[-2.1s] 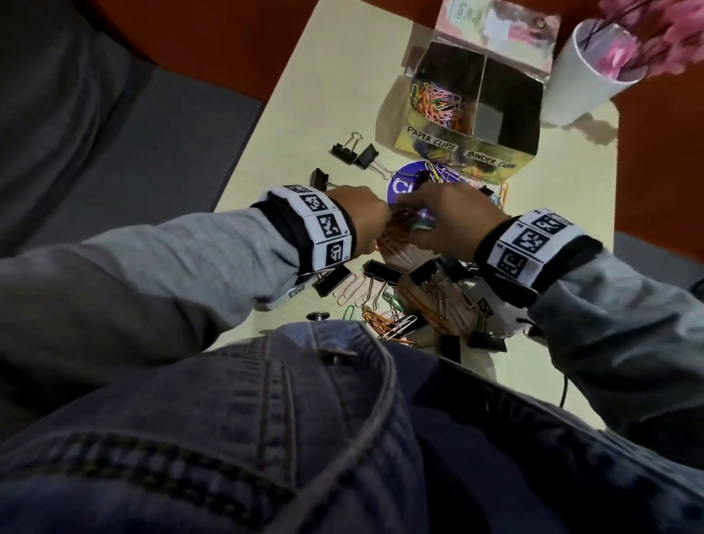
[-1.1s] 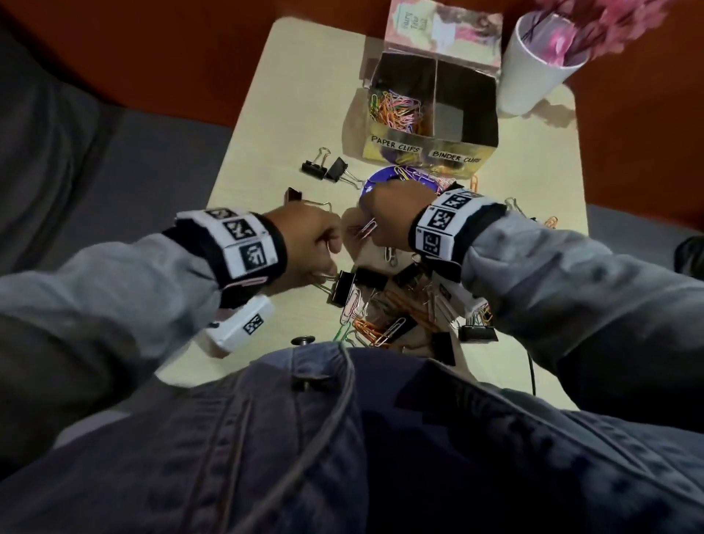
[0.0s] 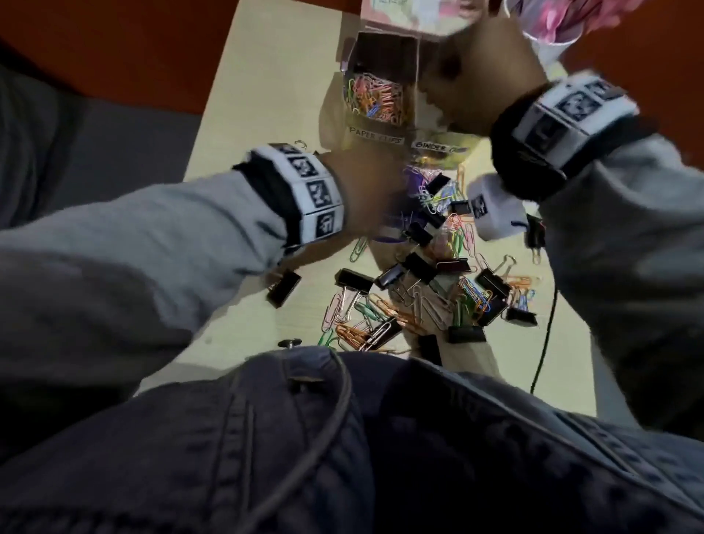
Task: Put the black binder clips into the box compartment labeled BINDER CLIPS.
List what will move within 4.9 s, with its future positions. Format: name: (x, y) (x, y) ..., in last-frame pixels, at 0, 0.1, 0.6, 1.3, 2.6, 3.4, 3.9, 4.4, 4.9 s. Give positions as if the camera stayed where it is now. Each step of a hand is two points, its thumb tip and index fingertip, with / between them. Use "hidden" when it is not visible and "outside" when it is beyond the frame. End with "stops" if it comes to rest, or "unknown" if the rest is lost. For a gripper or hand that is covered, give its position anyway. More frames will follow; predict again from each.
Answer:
bunch of colored paper clips: hidden hidden (367, 189) (395, 198) (398, 208) (384, 104) hidden hidden hidden
bunch of colored paper clips: hidden hidden hidden hidden hidden hidden (453, 238) (452, 235) (435, 230)
left hand: (380, 216)/(397, 184) (382, 213)/(403, 183) (343, 209)/(360, 190) (377, 195)/(394, 182) (381, 208)/(388, 190) outside (427, 258)/(438, 251) (401, 234)/(405, 227) (388, 230)/(397, 212)
right hand: (432, 71)/(429, 84) (432, 173)/(440, 175) (433, 221)/(422, 188) (438, 207)/(439, 191) (442, 226)/(437, 211) (468, 254)/(464, 221) (481, 254)/(458, 246) (463, 244)/(448, 207) (428, 248)/(447, 217)

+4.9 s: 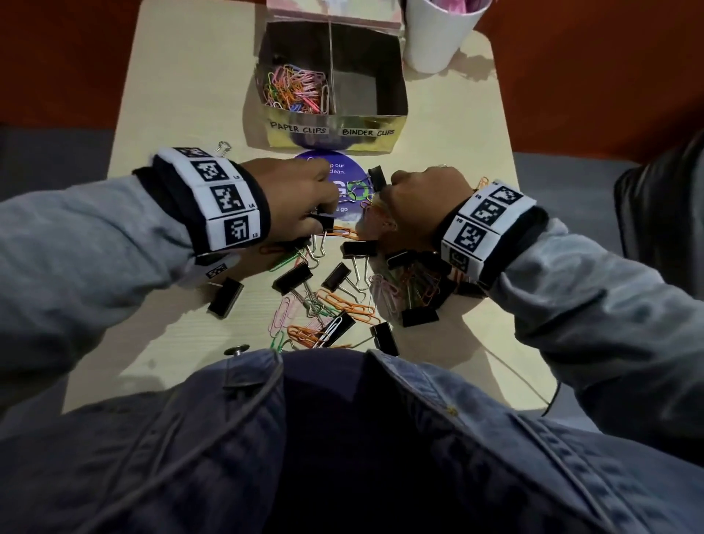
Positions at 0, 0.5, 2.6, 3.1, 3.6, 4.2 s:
bunch of colored paper clips: (377, 216) (426, 190) hidden hidden hidden hidden
left hand: (327, 222)/(335, 203) (316, 240)/(339, 218) (279, 220)/(300, 178) (279, 234)/(295, 189) (303, 260)/(296, 205) (277, 249)/(297, 207)
right hand: (372, 235)/(389, 201) (417, 198)/(413, 179) unknown

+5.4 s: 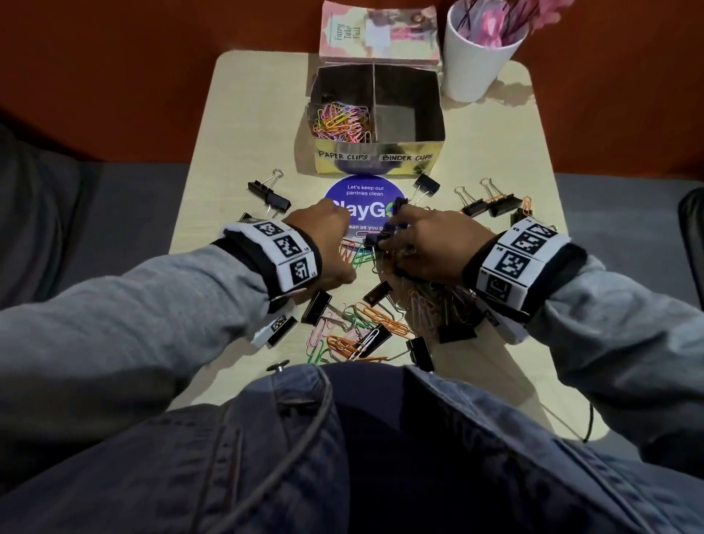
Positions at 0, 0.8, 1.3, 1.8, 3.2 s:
large black binder clip: (316, 307) (316, 307) (316, 307) (316, 307) (345, 298)
bunch of green and pink paper clips: (355, 253) (362, 237) (339, 166) (357, 118) hidden
left hand: (358, 271)/(344, 234) (355, 236)/(352, 220) (340, 183)/(334, 179) (343, 123)/(334, 111) (331, 324)/(351, 290)
right hand: (395, 259)/(376, 239) (389, 265)/(369, 246) (400, 261)/(380, 248) (455, 236)/(441, 219) (416, 377)/(384, 355)

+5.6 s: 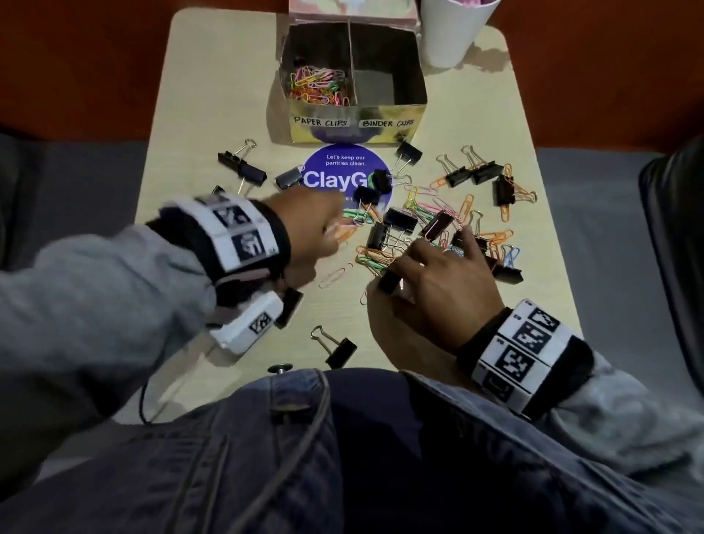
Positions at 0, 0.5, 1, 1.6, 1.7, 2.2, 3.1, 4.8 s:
black binder clip: (389, 282) (385, 303) (381, 324) stops
bunch of colored paper clips: hidden hidden (380, 268) (380, 268) (376, 265) (389, 265) (372, 250) hidden
bunch of orange and pink paper clips: hidden hidden hidden hidden hidden hidden (344, 246) (286, 300)

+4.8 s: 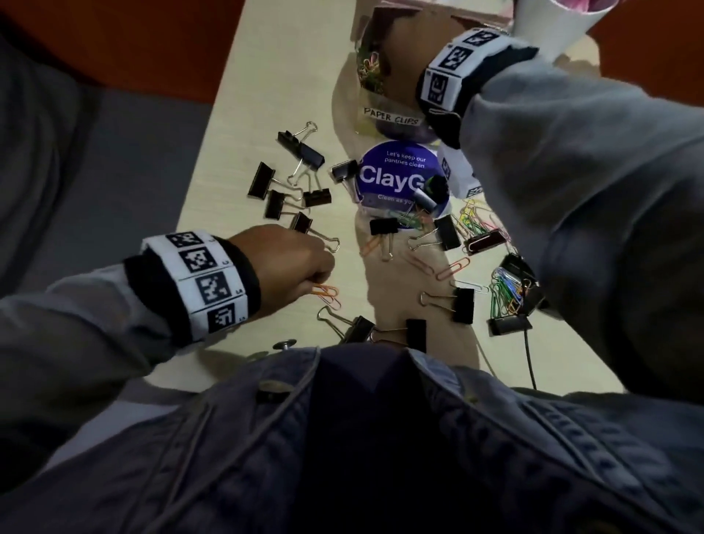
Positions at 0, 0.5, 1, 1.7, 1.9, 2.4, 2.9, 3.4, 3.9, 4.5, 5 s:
bunch of orange and pink paper clips: (324, 294) (335, 304) (356, 252) hidden hidden hidden (405, 84) hidden hidden hidden hidden
left hand: (323, 282)/(325, 277) (328, 295)/(329, 286) (348, 248)/(360, 244) (354, 222)/(360, 229) (384, 245)/(373, 218) (391, 236)/(381, 220) (415, 55)/(394, 59) (407, 47)/(407, 42) (354, 171)/(364, 158) (366, 205)/(370, 195) (373, 206)/(378, 201)

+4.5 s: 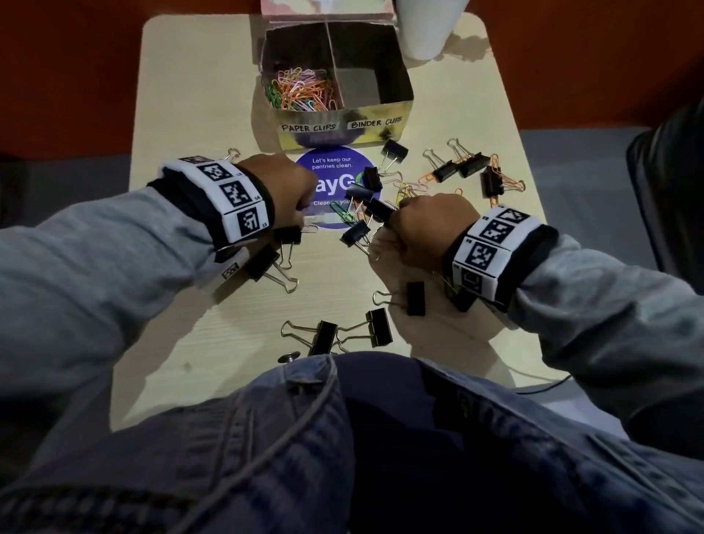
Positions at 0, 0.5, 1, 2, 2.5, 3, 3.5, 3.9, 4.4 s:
bunch of yellow and pink paper clips: (410, 193) (409, 198) (416, 193) (414, 227) (394, 212) (360, 80) (302, 79) hidden hidden
left hand: (304, 214)/(305, 204) (311, 213)/(315, 208) (319, 236)/(319, 221) (337, 234)/(360, 199) (350, 225)/(372, 209) (362, 201)/(348, 183) (346, 190)/(339, 188) (302, 179)/(291, 165) (329, 231)/(318, 209)
right hand: (398, 241)/(398, 231) (426, 214)/(420, 211) (426, 196)/(433, 177) (409, 241)/(415, 208) (409, 206)/(406, 204) (378, 79)/(374, 82) (306, 82)/(305, 69) (390, 202)/(367, 188) (343, 198)/(364, 194)

